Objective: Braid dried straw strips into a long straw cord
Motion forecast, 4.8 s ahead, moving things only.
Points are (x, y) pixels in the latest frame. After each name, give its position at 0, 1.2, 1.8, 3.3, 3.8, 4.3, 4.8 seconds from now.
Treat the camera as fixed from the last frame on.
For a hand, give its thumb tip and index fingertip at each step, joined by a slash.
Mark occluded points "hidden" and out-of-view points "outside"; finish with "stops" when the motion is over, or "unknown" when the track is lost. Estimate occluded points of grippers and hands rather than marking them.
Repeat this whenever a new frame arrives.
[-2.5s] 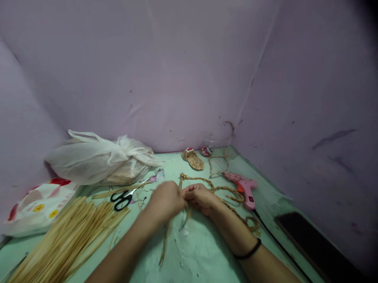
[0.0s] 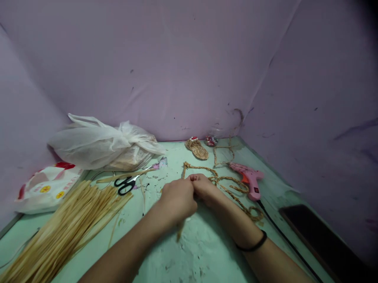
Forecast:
left hand: (189, 195)/(188, 196) (183, 188)/(181, 189) (184, 185)/(180, 185) unknown
right hand: (188, 188)/(186, 187) (187, 190)/(189, 191) (194, 176)/(196, 183) (190, 190)/(188, 190) (189, 187)/(191, 189) (188, 188)/(185, 188) (187, 188)/(189, 193)

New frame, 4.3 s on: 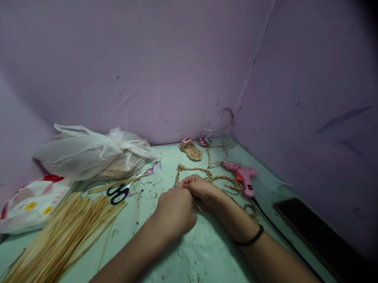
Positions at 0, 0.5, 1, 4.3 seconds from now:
left hand: (186, 200)/(185, 202) (182, 190)/(177, 195) (177, 194)/(178, 197) unknown
right hand: (182, 192)/(179, 192) (181, 192)/(183, 196) (188, 192)/(190, 194) (147, 158)/(157, 160)

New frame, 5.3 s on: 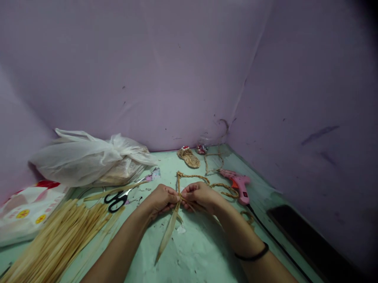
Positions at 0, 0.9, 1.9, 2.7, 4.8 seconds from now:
right hand: (184, 196)/(184, 196) (185, 201)/(185, 202) (180, 202)/(179, 201) (181, 200)/(180, 204) (184, 205)/(183, 203)

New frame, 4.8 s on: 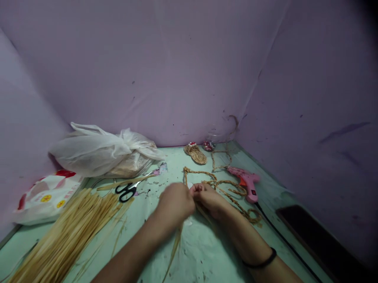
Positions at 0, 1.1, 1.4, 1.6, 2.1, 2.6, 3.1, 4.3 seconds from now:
left hand: (191, 196)/(189, 201) (187, 198)/(188, 201) (188, 198)/(187, 201) (186, 198)/(184, 200) (188, 199)/(187, 199) (185, 202)/(182, 207) unknown
right hand: (191, 199)/(189, 197) (192, 196)/(192, 198) (194, 198)/(193, 200) (189, 202)/(189, 203) (192, 193)/(189, 197) (190, 198)/(191, 200) (190, 198)/(190, 198) (188, 206)/(187, 208)

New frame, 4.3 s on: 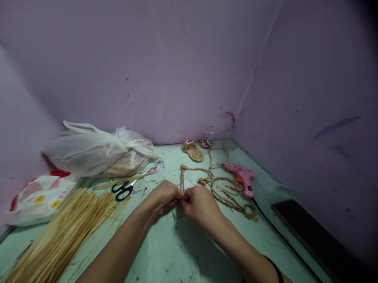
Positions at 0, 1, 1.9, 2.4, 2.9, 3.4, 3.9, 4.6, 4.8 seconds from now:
dried straw strip: hidden hidden hidden hidden (113, 219) (158, 235) (165, 236) (155, 220) (153, 228)
left hand: (182, 198)/(178, 198) (178, 200)/(180, 204) (175, 191)/(175, 194) (109, 194)/(108, 194) (125, 201)/(128, 201) (170, 197)/(170, 200) (178, 199)/(179, 201) (166, 194)/(167, 196) (174, 199)/(174, 202)

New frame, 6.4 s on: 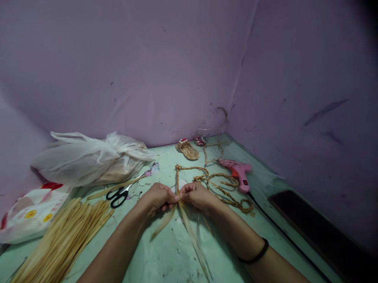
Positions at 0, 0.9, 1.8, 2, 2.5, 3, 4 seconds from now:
dried straw strip: (194, 239) (210, 221) hidden hidden hidden hidden hidden
left hand: (182, 198)/(174, 200) (181, 199)/(176, 202) (179, 201)/(175, 200) (179, 198)/(175, 199) (176, 203)/(176, 203) (179, 203)/(176, 204) (193, 226)/(192, 228)
right hand: (181, 199)/(182, 198) (182, 200)/(182, 198) (186, 201)/(186, 203) (182, 200)/(182, 205) (183, 207)/(182, 210) (181, 202)/(182, 207) (182, 200)/(183, 203)

